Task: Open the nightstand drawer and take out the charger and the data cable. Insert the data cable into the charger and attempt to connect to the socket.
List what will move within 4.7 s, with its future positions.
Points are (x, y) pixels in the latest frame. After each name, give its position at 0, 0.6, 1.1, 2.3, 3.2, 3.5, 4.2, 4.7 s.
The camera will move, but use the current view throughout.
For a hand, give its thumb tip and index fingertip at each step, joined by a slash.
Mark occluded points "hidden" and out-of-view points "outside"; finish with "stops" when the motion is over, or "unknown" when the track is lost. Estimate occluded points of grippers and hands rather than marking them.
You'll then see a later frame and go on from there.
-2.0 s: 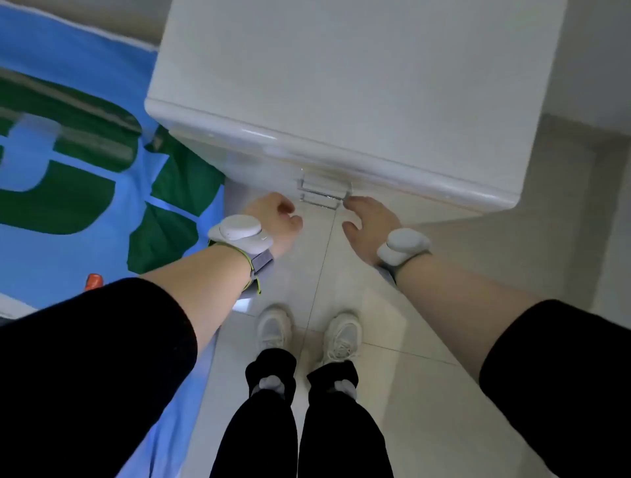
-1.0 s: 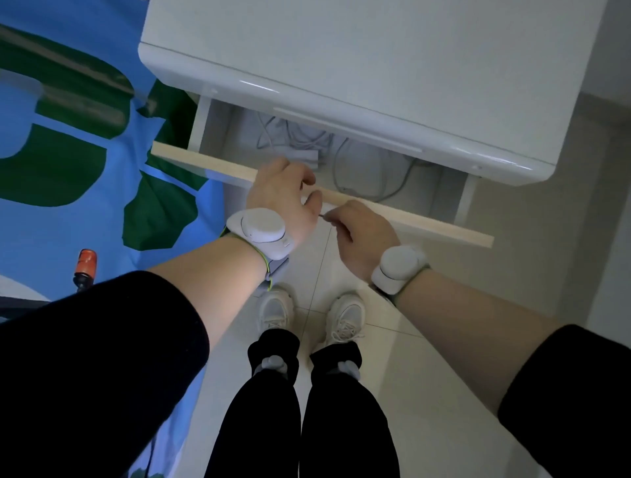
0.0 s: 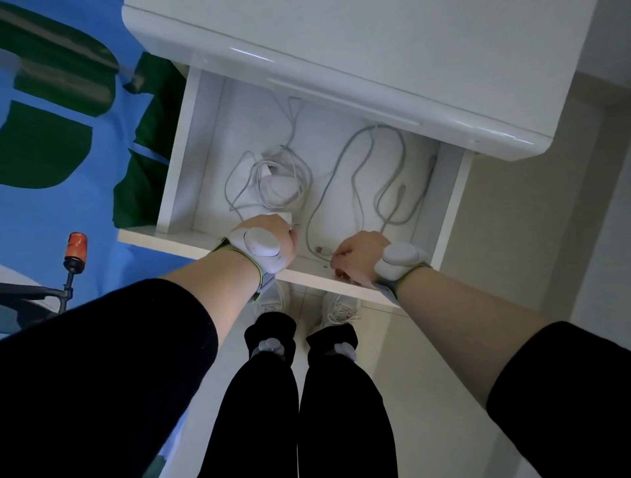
large white two-port charger: (279, 187) (279, 187) (279, 187) (259, 175) (253, 167) (254, 160) (319, 33) hidden
white data cable: (370, 182) (370, 182) (361, 188) (346, 166) (347, 158) (356, 161) (460, 245) hidden
left hand: (293, 226)/(278, 241) (289, 230)/(294, 235) (278, 230)/(279, 232) (243, 160)/(245, 176) (256, 178)/(225, 158) (261, 172)/(223, 157) unknown
right hand: (333, 258)/(331, 267) (359, 259)/(345, 255) (345, 271)/(341, 267) (317, 191)/(314, 196) (340, 185)/(338, 189) (354, 187)/(345, 190) (542, 184)/(485, 190) unknown

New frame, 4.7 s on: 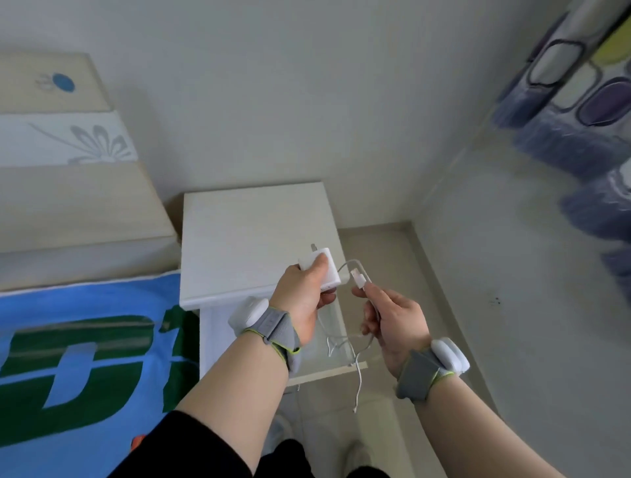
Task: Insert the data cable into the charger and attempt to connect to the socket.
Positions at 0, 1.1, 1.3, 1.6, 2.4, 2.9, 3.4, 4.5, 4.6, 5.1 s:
large white two-port charger: (321, 269) (580, 309) (595, 305) (590, 291) (518, 262) (294, 218) (255, 278) (293, 235) (294, 235) (289, 236)
white data cable: (355, 320) outside outside outside (561, 350) (376, 315) (312, 277) (308, 287) (296, 272) (295, 292)
left hand: (325, 258)/(328, 267) outside/(618, 315) outside outside (565, 246)/(554, 253) (299, 197)/(302, 209) (262, 263)/(259, 277) (297, 222)/(309, 228) (300, 222)/(315, 230) (301, 224)/(321, 241)
right hand: (365, 284)/(353, 294) outside outside outside (580, 295)/(575, 298) (426, 248)/(418, 245) (333, 241)/(325, 236) (353, 301)/(328, 282) (343, 290)/(328, 269) (323, 242)/(316, 237)

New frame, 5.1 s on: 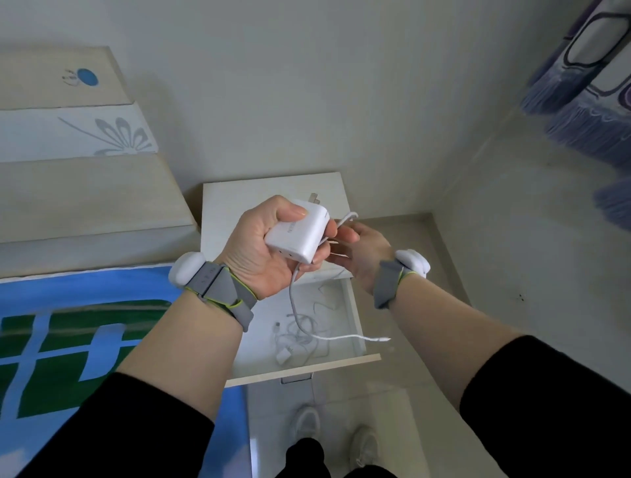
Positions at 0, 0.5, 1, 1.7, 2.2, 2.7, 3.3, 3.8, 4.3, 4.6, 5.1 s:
large white two-port charger: (299, 231) (445, 224) (628, 219) outside (612, 271) outside outside outside outside outside outside
white data cable: (306, 286) (407, 289) (567, 328) outside outside outside outside outside outside outside (593, 338)
left hand: (310, 220)/(331, 236) (464, 210)/(480, 226) outside outside outside/(613, 268) outside outside outside outside outside (525, 305)/(532, 315)
right hand: (336, 235)/(329, 230) (421, 293)/(412, 275) (545, 339)/(512, 357) outside outside outside outside outside outside outside (618, 235)/(614, 236)

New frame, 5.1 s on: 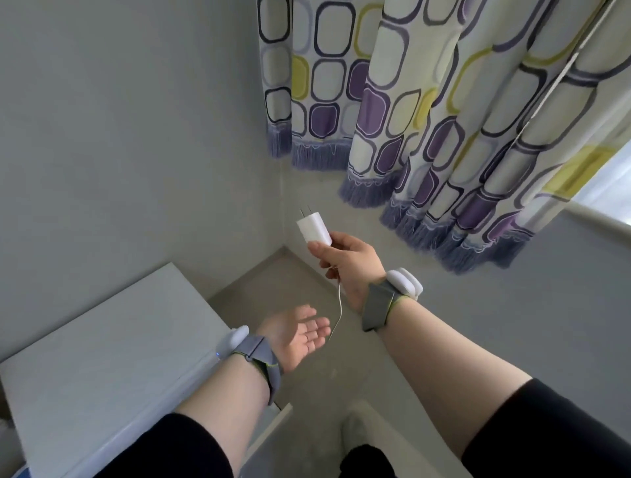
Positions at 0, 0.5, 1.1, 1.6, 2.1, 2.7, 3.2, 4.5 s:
large white two-port charger: (314, 230) (333, 228) (340, 273) (353, 285) (361, 279) (363, 276) (364, 274) (352, 277)
white data cable: (338, 315) (325, 319) (315, 350) (338, 352) (347, 338) (347, 335) (346, 333) (330, 308)
left hand: (312, 309)/(320, 314) (304, 287)/(311, 284) (312, 289)/(318, 287) (329, 302)/(333, 300) (338, 305)/(341, 302) (342, 309)/(342, 307) (341, 309)/(342, 308) (301, 341)/(297, 338)
right hand: (307, 242)/(315, 239) (329, 252)/(327, 252) (341, 293)/(340, 297) (356, 294)/(353, 298) (361, 285)/(360, 288) (362, 278)/(359, 283) (363, 275)/(359, 280) (312, 329)/(313, 327)

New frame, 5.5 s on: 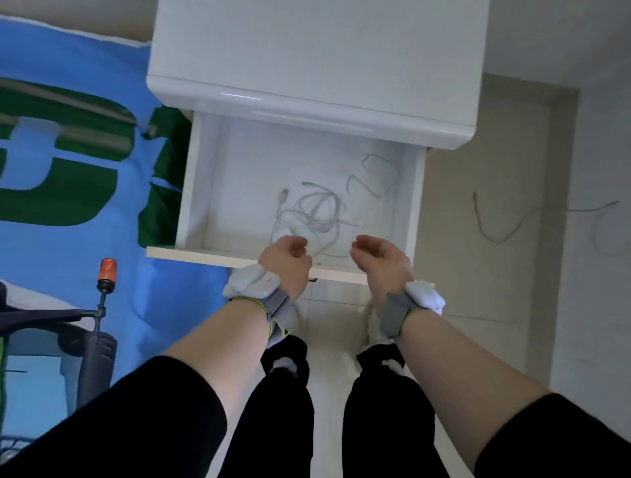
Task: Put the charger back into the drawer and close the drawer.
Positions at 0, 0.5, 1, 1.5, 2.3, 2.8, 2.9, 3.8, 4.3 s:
small white charger: (283, 235) hidden hidden hidden hidden hidden hidden (279, 223) (275, 220)
bundle of white cables: (320, 209) (320, 209) (320, 209) (322, 212) (312, 210) (315, 211) (314, 209) (307, 213) (306, 213)
left hand: (303, 255)/(303, 239) (291, 228)/(288, 217) (291, 226)/(281, 216) (291, 232)/(283, 222) (297, 223)/(284, 214) (299, 219)/(283, 212) (297, 221)/(283, 213) (279, 224)/(276, 208) (275, 223)/(269, 205)
right hand: (351, 248)/(355, 237) (338, 219)/(345, 202) (326, 207)/(352, 197) (329, 209)/(347, 198) (330, 209)/(337, 206) (327, 214)/(335, 219) (329, 214)/(337, 221) (309, 222)/(319, 224) (312, 221)/(321, 224)

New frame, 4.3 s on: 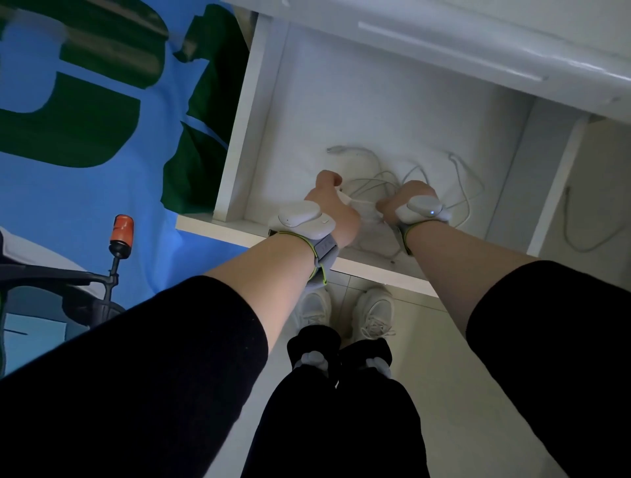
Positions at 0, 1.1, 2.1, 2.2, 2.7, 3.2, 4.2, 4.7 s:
white nightstand drawer: (392, 163) (392, 163) (392, 163) (392, 163) (392, 163) (410, 113) (426, 88) (423, 90)
small white charger: (342, 198) (347, 294) (317, 284) (318, 277) (336, 231) (368, 164) (389, 116) (350, 140)
bundle of white cables: (380, 192) (489, 371) (405, 338) (403, 332) (406, 273) (437, 207) (462, 150) (513, 205)
left hand: (344, 202)/(336, 176) (352, 304)/(339, 247) (327, 293)/(317, 270) (326, 285)/(318, 264) (346, 211)/(335, 226) (371, 163)/(351, 140) (399, 124)/(369, 81) (380, 159)/(334, 114)
right hand: (384, 204)/(396, 209) (488, 350)/(496, 357) (420, 304)/(412, 304) (418, 297)/(410, 298) (431, 241)/(425, 246) (451, 177)/(446, 180) (460, 125)/(465, 114) (520, 148)/(513, 116)

